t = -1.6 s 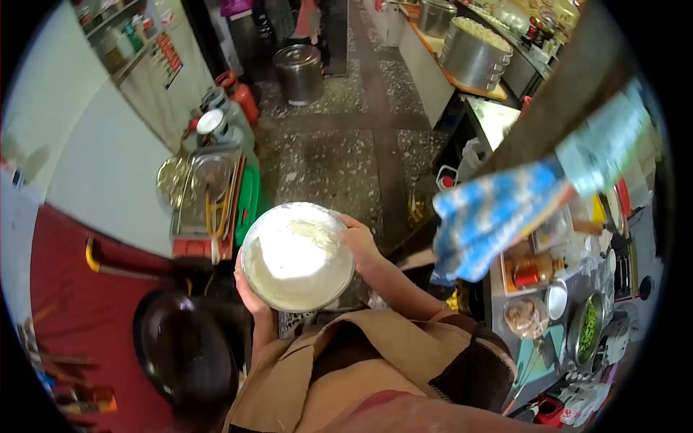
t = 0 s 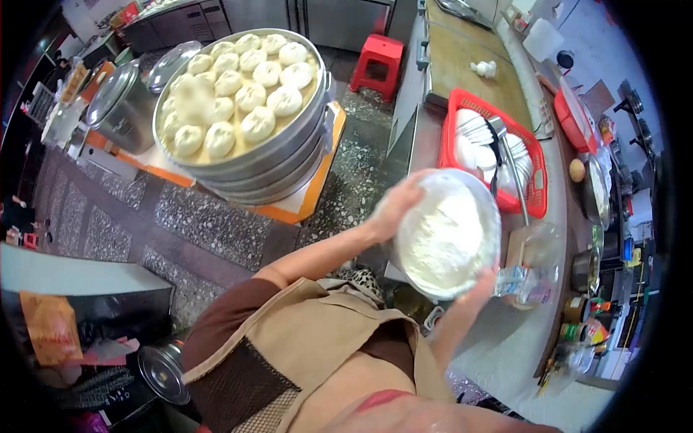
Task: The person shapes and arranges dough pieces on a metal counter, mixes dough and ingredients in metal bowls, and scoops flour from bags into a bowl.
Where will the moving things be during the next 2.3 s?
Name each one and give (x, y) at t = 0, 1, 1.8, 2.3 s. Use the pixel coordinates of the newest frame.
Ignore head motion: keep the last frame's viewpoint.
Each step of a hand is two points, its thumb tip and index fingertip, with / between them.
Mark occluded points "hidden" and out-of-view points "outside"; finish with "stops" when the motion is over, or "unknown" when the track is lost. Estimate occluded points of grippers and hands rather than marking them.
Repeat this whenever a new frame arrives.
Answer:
metal bowl of flour: (446, 234) (430, 8) outside outside
left hand: (421, 188)/(435, 176) outside outside outside
right hand: (477, 269)/(489, 242) (453, 13)/(462, 19) outside outside

